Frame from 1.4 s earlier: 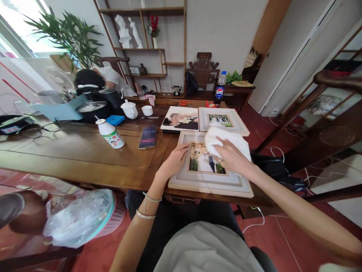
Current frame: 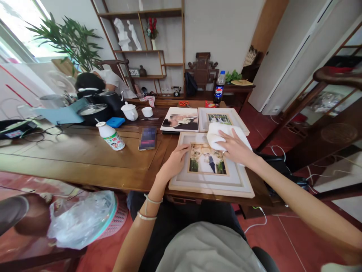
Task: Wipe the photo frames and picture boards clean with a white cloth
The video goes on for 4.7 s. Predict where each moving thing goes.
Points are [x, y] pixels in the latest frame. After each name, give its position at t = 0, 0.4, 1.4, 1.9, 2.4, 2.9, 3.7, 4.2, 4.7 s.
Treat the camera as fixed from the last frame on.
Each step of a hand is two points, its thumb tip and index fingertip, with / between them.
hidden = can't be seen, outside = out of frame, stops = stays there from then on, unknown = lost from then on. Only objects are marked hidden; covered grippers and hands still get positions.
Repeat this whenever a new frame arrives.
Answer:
white cloth: [227, 139] [230, 181] [220, 152] [213, 179] [208, 175] [238, 153] [229, 162] [222, 158] [220, 139]
right hand: [227, 151]/[214, 145] [224, 202]/[206, 193] [216, 165]/[203, 159] [200, 199]/[193, 194] [192, 194]/[186, 187] [238, 167]/[226, 163] [224, 175]/[211, 167] [215, 173]/[203, 169] [215, 150]/[204, 145]

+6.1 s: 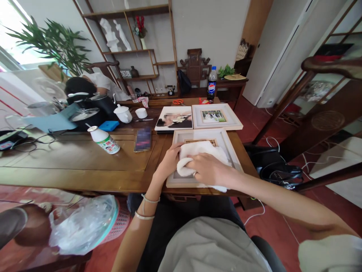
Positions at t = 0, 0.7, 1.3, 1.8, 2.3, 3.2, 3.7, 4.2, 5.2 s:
white cloth: [201, 160] [183, 129] [222, 134] [222, 172] [222, 131] [214, 141] [218, 163] [218, 137] [210, 139]
right hand: [196, 171]/[186, 170] [189, 137]/[178, 137] [222, 141]/[209, 140] [225, 191]/[208, 189] [220, 142]/[209, 135] [212, 152]/[203, 144] [215, 180]/[200, 175] [218, 148]/[205, 144] [206, 152]/[196, 146]

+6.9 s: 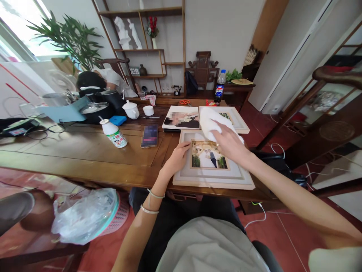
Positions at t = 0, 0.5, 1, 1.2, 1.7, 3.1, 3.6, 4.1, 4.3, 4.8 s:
white cloth: [218, 126] [206, 133] [236, 154] [233, 164] [226, 140] [221, 164] [225, 147] [223, 154] [223, 141] [225, 185]
right hand: [219, 139]/[208, 132] [208, 143]/[197, 139] [237, 167]/[221, 166] [230, 178]/[215, 174] [222, 151]/[211, 148] [215, 176]/[201, 170] [218, 159]/[207, 154] [216, 164]/[205, 158] [215, 151]/[206, 145] [231, 199]/[208, 207]

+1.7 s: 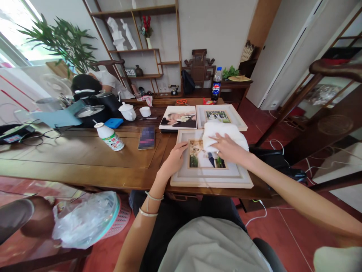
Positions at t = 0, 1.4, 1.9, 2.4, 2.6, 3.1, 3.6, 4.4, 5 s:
white cloth: [224, 138] [220, 163] [223, 146] [221, 153] [220, 140] [223, 185] [213, 142] [244, 163] [226, 134]
left hand: [179, 154]/[191, 146] [188, 151]/[193, 143] stops
right hand: [221, 150]/[209, 147] [213, 176]/[199, 170] [216, 158]/[206, 154] [214, 164]/[203, 158] [213, 150]/[204, 145] [229, 199]/[206, 209] [206, 154]/[197, 149] [242, 177]/[230, 179] [221, 146]/[211, 142]

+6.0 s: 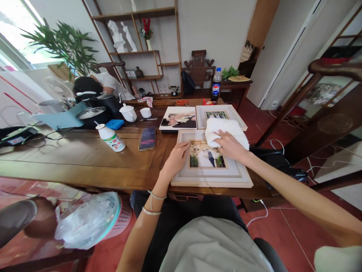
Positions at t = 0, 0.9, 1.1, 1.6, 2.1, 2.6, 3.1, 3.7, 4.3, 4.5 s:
white cloth: [226, 134] [230, 133] [227, 153] [228, 140] [215, 161] [215, 141] [199, 134] [230, 169] [206, 169] [227, 168]
right hand: [222, 146]/[212, 142] [224, 146]/[214, 141] [228, 171]/[214, 168] [223, 153]/[212, 148] [213, 180]/[199, 176] [207, 151]/[199, 144] [195, 146]/[186, 142] [231, 184]/[218, 188] [189, 186]/[185, 182] [216, 185]/[205, 181]

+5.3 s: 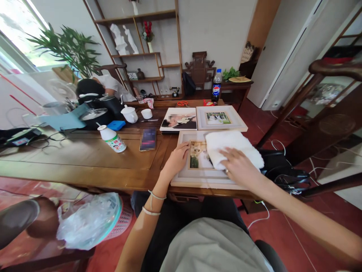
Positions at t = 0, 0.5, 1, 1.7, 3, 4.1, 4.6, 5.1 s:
white cloth: [232, 150] [232, 160] [230, 137] [229, 137] [221, 154] [215, 174] [221, 148] [195, 132]
right hand: [230, 168]/[221, 166] [220, 168]/[210, 162] [224, 147]/[214, 144] [230, 146]/[216, 141] [221, 169]/[204, 165] [213, 189]/[198, 188] [217, 160]/[205, 152] [196, 145]/[184, 142]

